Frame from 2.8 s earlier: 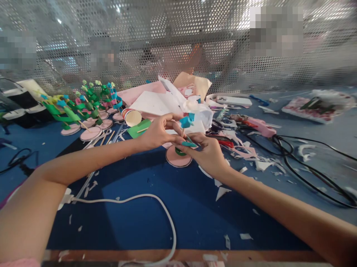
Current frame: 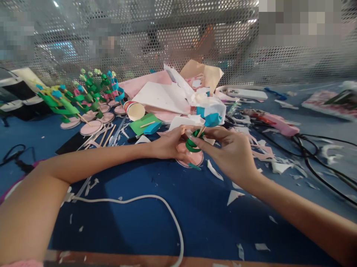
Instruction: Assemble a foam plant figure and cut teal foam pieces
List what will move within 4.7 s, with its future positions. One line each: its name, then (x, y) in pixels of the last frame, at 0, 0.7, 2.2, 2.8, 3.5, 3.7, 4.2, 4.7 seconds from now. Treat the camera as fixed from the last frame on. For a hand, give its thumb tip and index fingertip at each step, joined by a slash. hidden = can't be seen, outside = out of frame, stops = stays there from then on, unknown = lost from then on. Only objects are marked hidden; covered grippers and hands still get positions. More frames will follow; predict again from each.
green foam tree with blue star and pink base: (195, 142) (191, 138) (197, 141) (198, 140) (199, 140) (198, 141) (202, 139) (206, 143)
left hand: (197, 166)/(203, 135) (191, 166)/(199, 133) (194, 165)/(196, 133) (195, 165)/(197, 131) (197, 166)/(202, 127) (196, 165)/(200, 128) (191, 156)/(197, 118) (212, 141)/(233, 102)
right hand: (193, 138)/(192, 134) (191, 137)/(193, 127) (199, 135)/(203, 129) stops

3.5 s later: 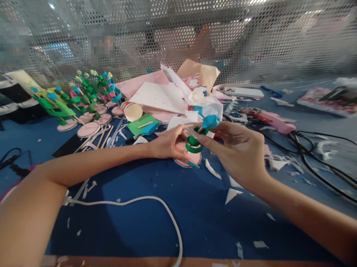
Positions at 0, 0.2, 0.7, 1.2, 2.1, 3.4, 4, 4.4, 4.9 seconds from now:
green foam tree with blue star and pink base: (195, 140) (195, 140) (198, 139) (201, 142) (200, 145) (196, 144) (195, 144) (190, 147) (192, 136)
left hand: (194, 166)/(198, 127) (193, 165)/(197, 127) (187, 156)/(192, 118) (206, 141)/(225, 102) (206, 141)/(222, 103) (202, 136)/(216, 96) (204, 134)/(212, 99) (202, 132)/(207, 98) (195, 107)/(193, 81)

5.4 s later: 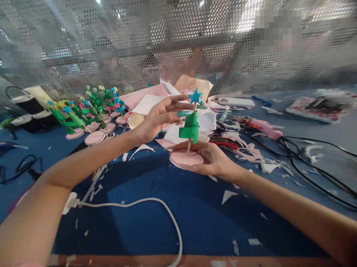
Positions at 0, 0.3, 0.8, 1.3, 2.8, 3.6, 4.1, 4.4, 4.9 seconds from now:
green foam tree with blue star and pink base: (190, 131) (188, 134) (185, 138) (185, 142) (183, 139) (183, 139) (182, 138) (185, 138) (188, 134)
left hand: (186, 115)/(191, 99) (194, 129)/(199, 113) (190, 128)/(190, 110) (192, 131)/(195, 115) (190, 126)/(189, 110) (188, 125)/(188, 110) (189, 125)/(187, 110) (191, 125)/(189, 111) (194, 126)/(191, 107)
right hand: (189, 171)/(174, 151) (186, 178)/(172, 158) (186, 180)/(172, 162) (187, 183)/(174, 164) (189, 183)/(182, 168) (188, 182)/(182, 168) (188, 181)/(181, 168) (187, 178)/(181, 164) (184, 155)/(186, 149)

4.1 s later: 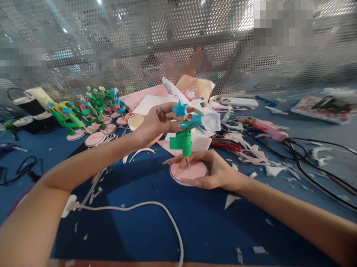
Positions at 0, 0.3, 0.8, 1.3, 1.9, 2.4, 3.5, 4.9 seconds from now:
green foam tree with blue star and pink base: (183, 142) (186, 141) (189, 137) (190, 136) (191, 135) (191, 137) (189, 130) (184, 134)
left hand: (191, 128)/(187, 112) (192, 128)/(190, 113) (195, 129)/(192, 109) (194, 127)/(189, 108) (194, 125)/(188, 108) (196, 129)/(190, 107) (194, 143)/(200, 110) (187, 118)/(193, 115)
right hand: (189, 187)/(181, 172) (188, 183)/(182, 168) (185, 159)/(187, 152) (188, 154)/(191, 149) (187, 152)/(195, 150) (189, 152)/(196, 148) (190, 166)/(175, 155) (197, 161)/(184, 160)

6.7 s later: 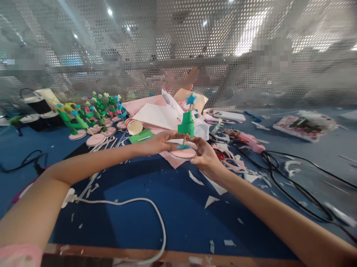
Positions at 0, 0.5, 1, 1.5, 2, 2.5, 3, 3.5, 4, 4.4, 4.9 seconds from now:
green foam tree with blue star and pink base: (187, 127) (178, 133) (106, 117) (111, 121) stops
small white foam sheet: (174, 151) (174, 151) (174, 151) (174, 151) (174, 151) (174, 151) (174, 151) (177, 153) (177, 145) (184, 133) (179, 139)
left hand: (181, 151)/(190, 139) (175, 150)/(175, 145) (109, 127)/(109, 125) (114, 131)/(113, 131) (116, 136)/(111, 131) (117, 140)/(110, 131) (110, 143)/(108, 141) (151, 151)/(149, 136) (150, 149)/(154, 141) (148, 148)/(152, 140) (140, 141)/(147, 134)
right hand: (188, 161)/(190, 141) (176, 172)/(191, 147) (171, 176)/(184, 155) (166, 180)/(176, 169) (166, 182)/(176, 172) (171, 173)/(182, 174) (171, 174)/(176, 163) (177, 165)/(178, 147) (187, 158)/(180, 141) (188, 148)/(187, 138) (189, 150)/(188, 142)

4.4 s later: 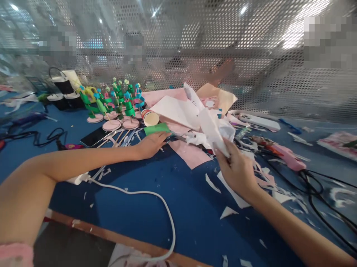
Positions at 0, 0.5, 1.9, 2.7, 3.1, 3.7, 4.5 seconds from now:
small white foam sheet: (213, 132) (206, 139) (198, 138) (196, 149) (198, 149) (207, 133) (202, 135)
green foam sheet: (157, 129) (165, 132) (167, 131) (165, 135) (165, 135) (169, 134) (169, 138)
left hand: (165, 142)/(171, 135) (159, 134)/(167, 127) (162, 140)/(180, 136) (115, 145)/(129, 130) (123, 147)/(129, 133) (159, 145)/(163, 131) (168, 129)/(164, 122)
right hand: (215, 150)/(214, 139) (218, 152)/(217, 144) (210, 157)/(203, 139) (216, 160)/(206, 148) (216, 160)/(205, 148) (220, 155)/(212, 137) (219, 158)/(208, 141)

